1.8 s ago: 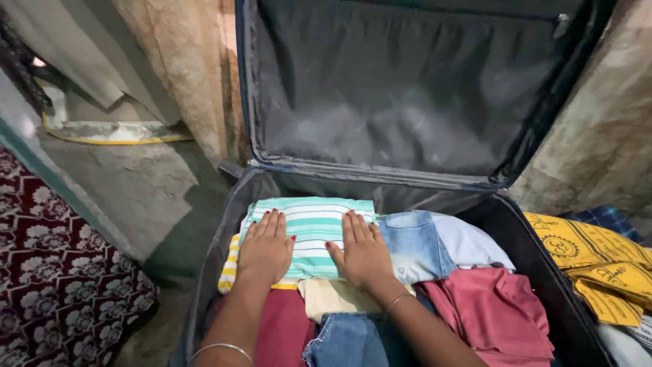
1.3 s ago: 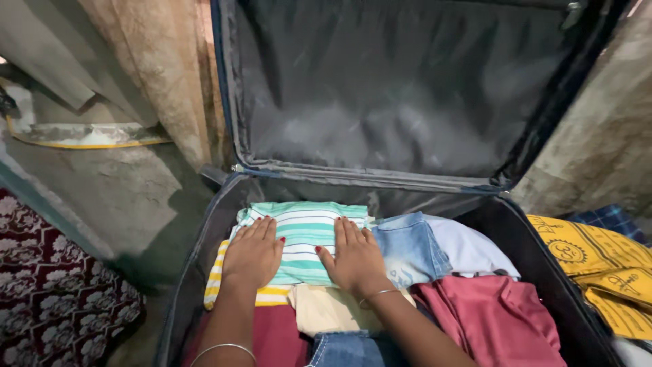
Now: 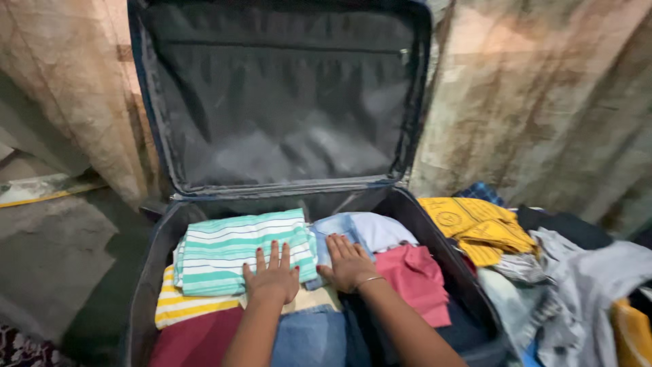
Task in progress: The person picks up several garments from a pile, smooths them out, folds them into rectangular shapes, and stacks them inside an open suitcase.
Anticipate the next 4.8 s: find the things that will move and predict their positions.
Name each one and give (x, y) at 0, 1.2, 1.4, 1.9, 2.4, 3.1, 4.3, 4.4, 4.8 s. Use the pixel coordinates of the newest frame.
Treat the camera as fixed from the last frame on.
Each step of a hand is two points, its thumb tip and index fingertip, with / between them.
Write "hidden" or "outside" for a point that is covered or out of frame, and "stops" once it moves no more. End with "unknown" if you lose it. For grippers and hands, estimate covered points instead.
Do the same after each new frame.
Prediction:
faded light blue denim jeans: (509, 306) (508, 301) (528, 327) (641, 300) (628, 308) (645, 324) (544, 219) (555, 218) (527, 222)
left hand: (296, 268)/(287, 242) (544, 352)/(547, 331) (560, 363)/(545, 312) (567, 281)/(555, 256) outside outside outside/(557, 63) outside/(598, 63) outside
right hand: (319, 263)/(332, 235) (509, 350)/(509, 343) (556, 283)/(544, 288) outside outside outside outside outside (580, 178)/outside

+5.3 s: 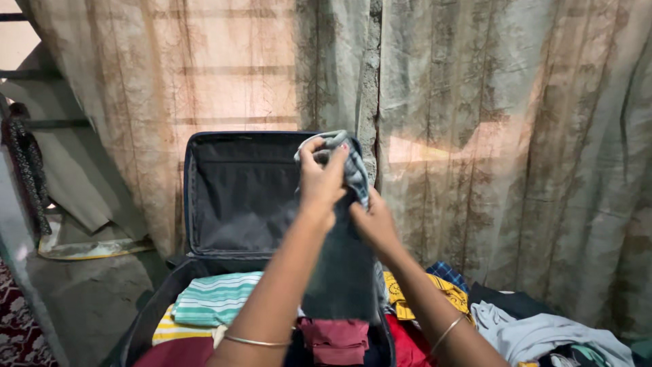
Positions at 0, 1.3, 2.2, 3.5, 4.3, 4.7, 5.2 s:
faded light blue denim jeans: (341, 245) (345, 272) (361, 271) (358, 293) (327, 250) (334, 254) (294, 289)
left hand: (343, 150)/(324, 142) (307, 240)/(287, 216) (315, 230)/(322, 237) (332, 249)/(334, 251) (318, 234)/(307, 227) (307, 236)/(311, 229) (275, 268)/(281, 273)
right hand: (352, 206)/(348, 187) (388, 238)/(393, 210) (397, 231)/(388, 236) (376, 257)/(368, 264) (354, 252)/(350, 258) (368, 255)/(357, 258) (323, 284)/(330, 262)

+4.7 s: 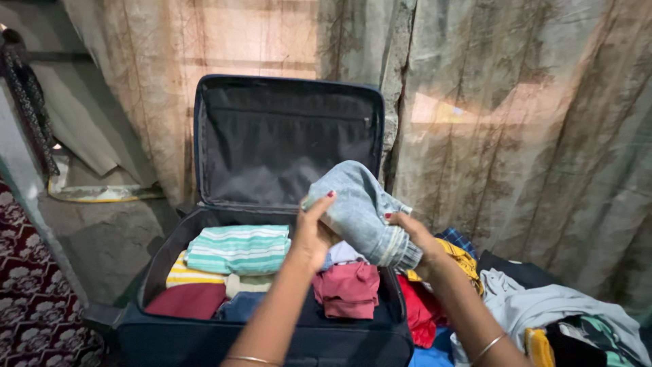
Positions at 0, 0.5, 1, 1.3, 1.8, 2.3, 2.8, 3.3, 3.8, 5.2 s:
faded light blue denim jeans: (359, 214) (313, 247) (258, 286) (255, 299) (250, 303) stops
dark grey NEEM polo shirt: hidden hidden hidden hidden hidden hidden outside outside outside (419, 293)
left hand: (330, 194)/(333, 186) (292, 225)/(297, 230) (234, 263)/(231, 276) (236, 291)/(221, 276) (252, 314)/(251, 291) (253, 323)/(253, 293) (251, 319)/(255, 290) (347, 286)/(343, 282) outside (427, 226)/(441, 226)
right hand: (390, 216)/(376, 219) (342, 242)/(348, 221) (299, 267)/(300, 278) (285, 284)/(292, 275) (258, 324)/(262, 297) (262, 328)/(264, 306) (268, 334)/(261, 295) (367, 284)/(361, 279) outside (496, 254)/(476, 255)

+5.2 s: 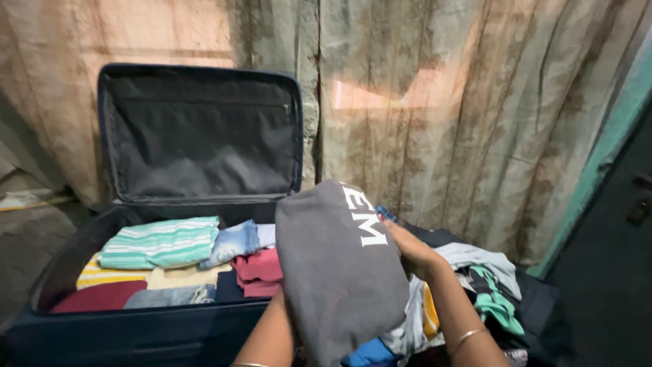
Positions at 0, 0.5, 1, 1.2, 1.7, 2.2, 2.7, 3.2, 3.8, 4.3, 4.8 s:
dark grey NEEM polo shirt: (341, 270) (354, 220) (326, 233) (314, 238) (312, 240) (328, 215) (332, 244) (336, 298) (366, 235) (372, 182) (324, 214)
left hand: (322, 201)/(340, 202) (326, 253)/(339, 248) (330, 173)/(323, 167) (306, 173)/(310, 171) (259, 164)/(278, 162) (237, 163)/(245, 161) (284, 153)/(280, 152) (326, 245)/(330, 226) (305, 196)/(303, 194) (274, 63)/(288, 83) (245, 161)/(252, 171)
right hand: (383, 222)/(374, 226) (410, 127)/(402, 135) (329, 171)/(318, 173) (349, 168)/(356, 147) (322, 169)/(312, 164) (397, 123)/(395, 123) (361, 167)/(366, 147) (330, 226)/(333, 221) (429, 91)/(420, 95) (453, 122)/(454, 121) (377, 112)/(375, 111)

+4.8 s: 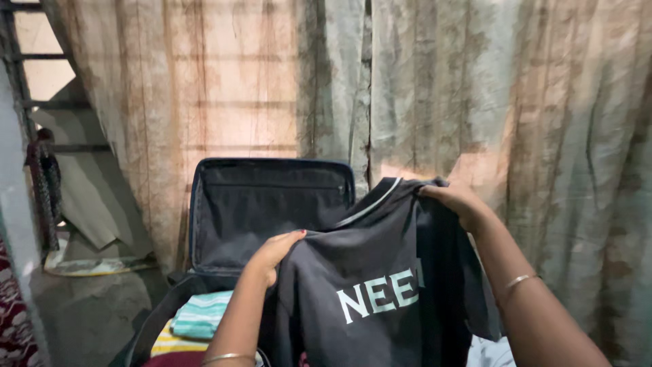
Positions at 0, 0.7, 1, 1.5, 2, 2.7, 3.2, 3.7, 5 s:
dark grey NEEM polo shirt: (372, 285) (363, 320) (361, 311) (360, 329) (364, 285) (377, 296) (385, 226) (345, 317) (300, 324)
left hand: (308, 234)/(312, 243) (333, 224)/(340, 228) (312, 210)/(317, 211) (334, 208)/(329, 206) (307, 213)/(292, 226) (376, 192)/(362, 178) (298, 149)/(283, 136) (297, 210)/(303, 204) (275, 222)/(262, 218)
right hand: (421, 193)/(419, 191) (356, 248)/(339, 232) (380, 257)/(377, 228) (339, 286)/(361, 270) (422, 193)/(413, 184) (382, 286)/(396, 249) (439, 226)/(449, 202) (356, 281)/(355, 279) (291, 293)/(307, 275)

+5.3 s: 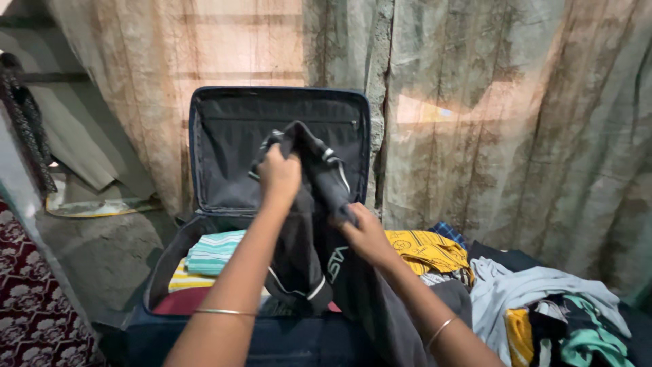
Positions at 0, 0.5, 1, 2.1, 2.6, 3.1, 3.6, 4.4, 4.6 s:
dark grey NEEM polo shirt: (336, 260) (343, 277) (361, 286) (376, 253) (392, 240) (381, 279) (387, 263) (436, 251) (451, 254)
left hand: (298, 147)/(284, 141) (297, 162)/(277, 162) (342, 227)/(366, 199) (356, 183)/(344, 169) (336, 180)/(330, 168) (373, 191)/(368, 176) (328, 168)/(329, 162) (361, 172)/(373, 196) (413, 176)/(431, 191)
right hand: (340, 223)/(346, 207) (329, 247)/(343, 229) (348, 220)/(351, 224) (462, 242)/(456, 230) (496, 236)/(490, 222) (377, 234)/(378, 215) (399, 215)/(389, 230) (459, 177)/(447, 177) (478, 165)/(456, 169)

